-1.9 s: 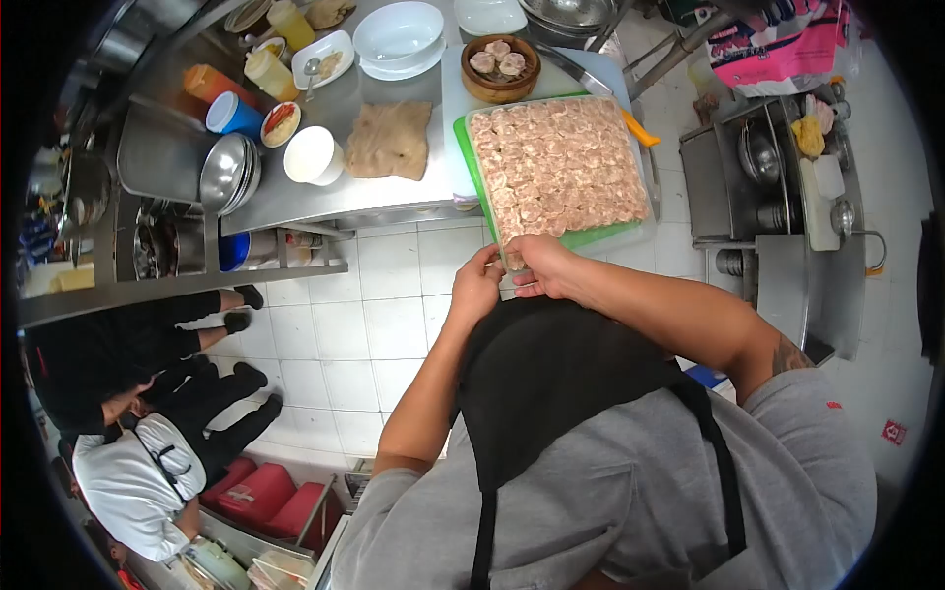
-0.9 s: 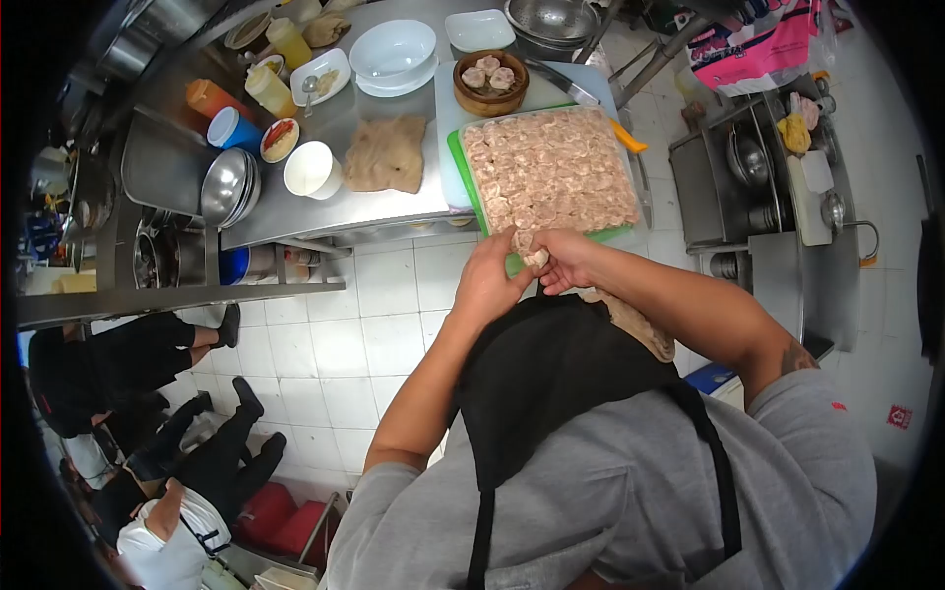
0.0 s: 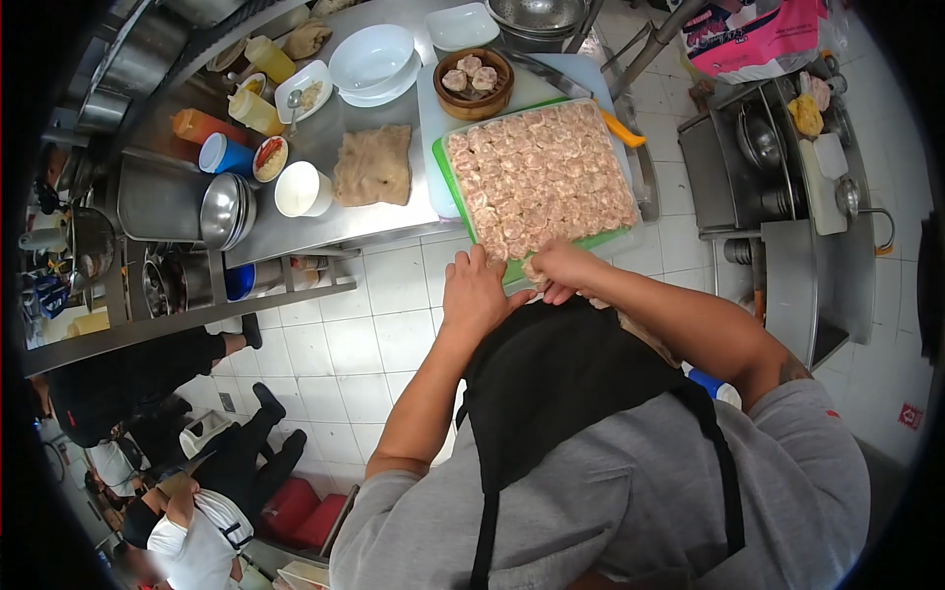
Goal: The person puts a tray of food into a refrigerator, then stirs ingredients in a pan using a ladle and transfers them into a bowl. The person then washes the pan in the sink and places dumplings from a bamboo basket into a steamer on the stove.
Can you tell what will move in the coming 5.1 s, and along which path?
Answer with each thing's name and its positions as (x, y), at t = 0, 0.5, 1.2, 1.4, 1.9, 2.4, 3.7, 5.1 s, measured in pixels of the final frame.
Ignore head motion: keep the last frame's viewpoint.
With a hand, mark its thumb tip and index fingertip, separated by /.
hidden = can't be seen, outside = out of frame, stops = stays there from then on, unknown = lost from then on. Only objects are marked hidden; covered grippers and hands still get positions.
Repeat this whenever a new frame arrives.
raw dumpling: (534, 270) (553, 255) hidden hidden hidden (456, 80) (456, 80) hidden
clear plastic tray of dumplings: (540, 186) (540, 186) (540, 186) (540, 186) (540, 186) (540, 188) (523, 223) (531, 219)
green plastic lid: (533, 189) (533, 189) (533, 189) (533, 189) (533, 189) (533, 189) (666, 236) (526, 212)
left hand: (523, 296)/(502, 269) (566, 285)/(552, 233) (479, 86)/(455, 76) (480, 87)/(461, 80) (480, 86)/(465, 83) (472, 217)/(459, 225) (449, 271)/(454, 256) (464, 253)/(470, 258)
right hand: (536, 269)/(536, 273) (568, 258)/(550, 242) (656, 212)/(643, 207) (676, 231)/(666, 227) (663, 223)/(651, 220) (638, 208)/(624, 207) (774, 339)/(784, 343) (634, 238)/(616, 259)

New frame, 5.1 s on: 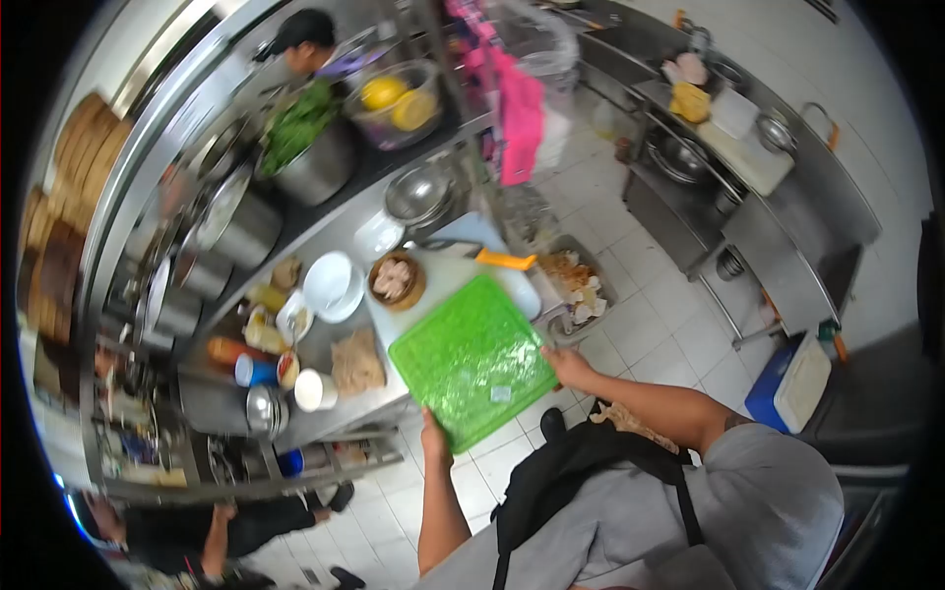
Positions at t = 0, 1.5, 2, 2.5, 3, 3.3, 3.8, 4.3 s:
clear plastic tray of dumplings: (475, 364) (890, 419) (868, 455) (816, 408) (693, 322) (669, 264) (662, 260) (661, 245)
green plastic lid: (474, 360) (885, 422) (859, 462) (806, 417) (682, 333) (658, 276) (652, 271) (651, 255)
right hand: (543, 345)/(545, 367) (883, 450)/(877, 459) (862, 441)/(852, 457) unknown

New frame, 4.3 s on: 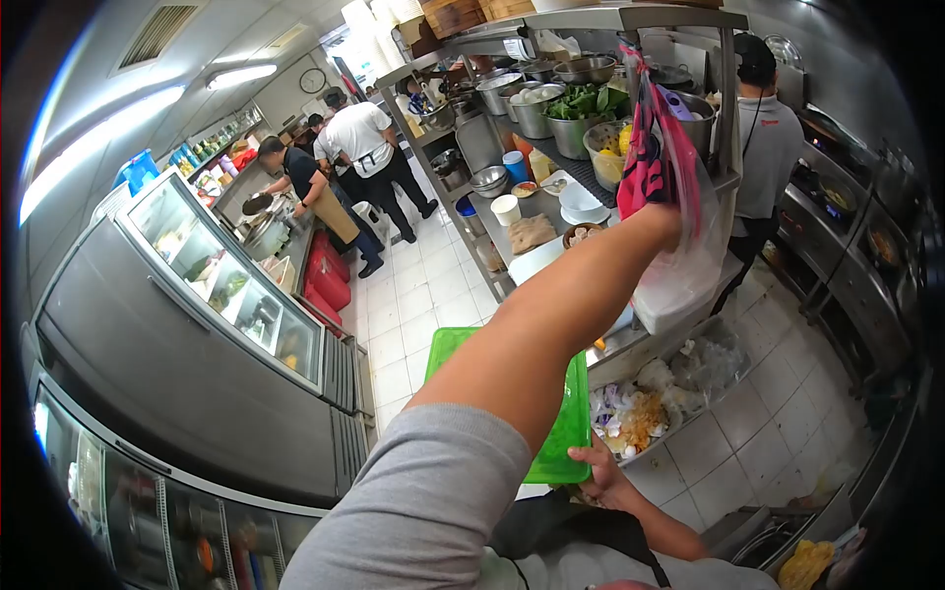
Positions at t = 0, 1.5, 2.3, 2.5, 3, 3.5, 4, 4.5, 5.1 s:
clear plastic tray of dumplings: (546, 420) (313, 513) (274, 547) (268, 586) hidden hidden hidden hidden hidden
green plastic lid: (546, 416) (304, 507) (271, 548) (264, 586) hidden hidden hidden hidden hidden
right hand: (573, 453)/(565, 425) (349, 509)/(341, 507) (294, 533)/(293, 525) (277, 565)/(281, 559) outside unknown

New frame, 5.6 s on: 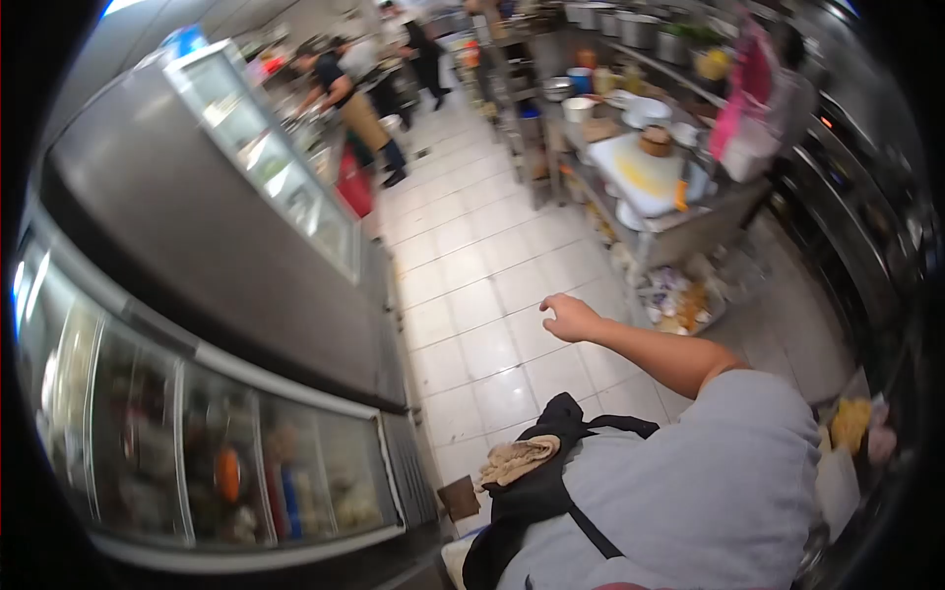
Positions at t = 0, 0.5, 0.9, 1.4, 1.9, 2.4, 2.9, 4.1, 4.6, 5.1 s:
long steel ladle with wooden handle: hidden hidden hidden hidden hidden hidden (916, 300) (885, 219) (885, 211) (887, 225)

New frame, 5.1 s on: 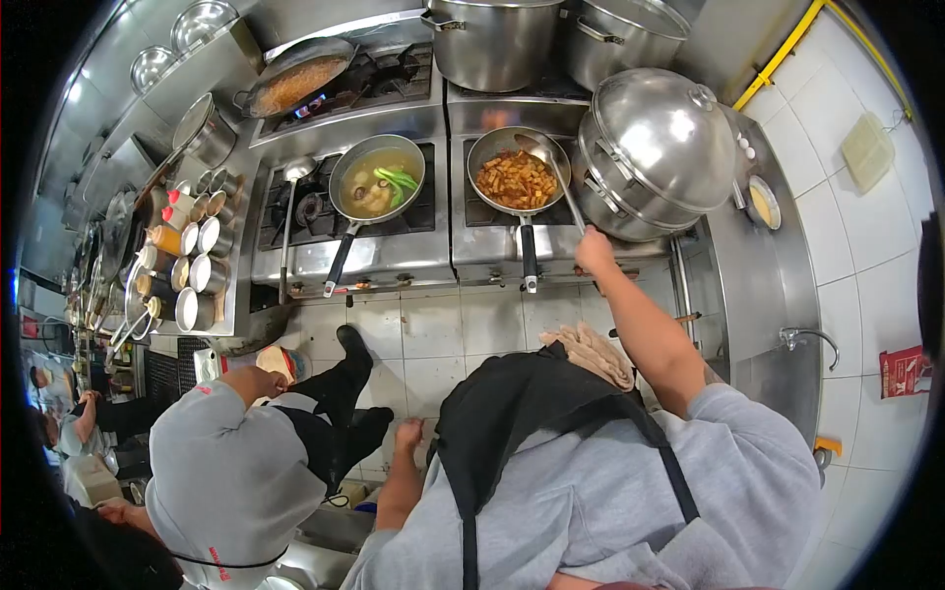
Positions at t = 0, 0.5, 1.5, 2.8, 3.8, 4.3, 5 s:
long steel ladle with wooden handle: (561, 183) (541, 204) (555, 202) (552, 206) (569, 189) (556, 196) (542, 179)
right hand: (580, 243)/(582, 235) (572, 265)/(577, 260) (591, 265)/(591, 257) (562, 252)/(565, 253) (585, 248)/(593, 241) (583, 248)/(590, 243) (579, 237)/(580, 228)

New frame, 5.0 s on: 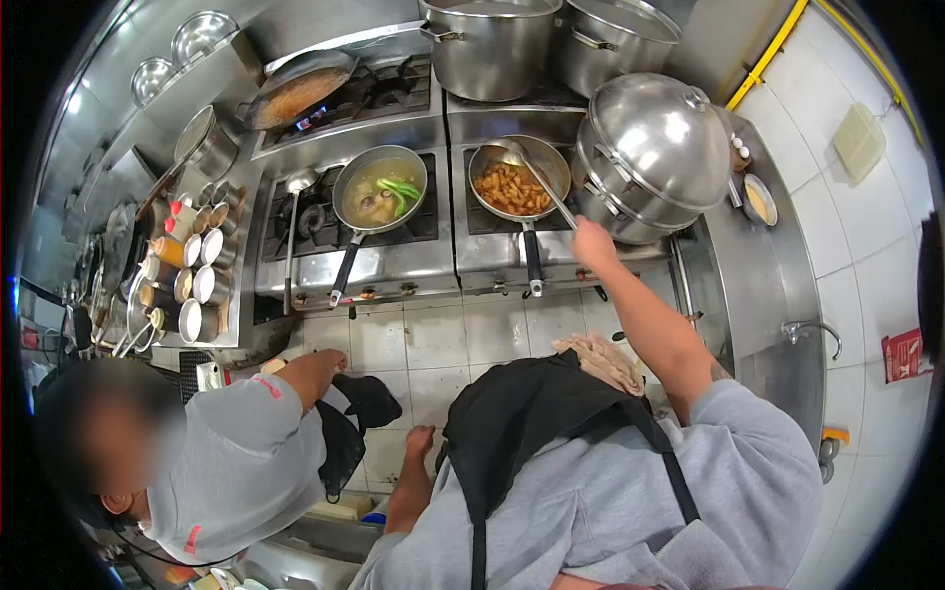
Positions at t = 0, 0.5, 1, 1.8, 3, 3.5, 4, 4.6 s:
long steel ladle with wooden handle: (543, 184) (544, 202) (553, 205) (551, 195) (563, 200) (560, 200) (574, 200) (555, 190)
right hand: (581, 240)/(582, 231) (583, 264)/(587, 252) (585, 260)/(587, 253) (567, 242)/(571, 245) (616, 255)/(617, 247) (621, 242)/(619, 237) (633, 224)/(633, 223) (598, 236)/(600, 232)

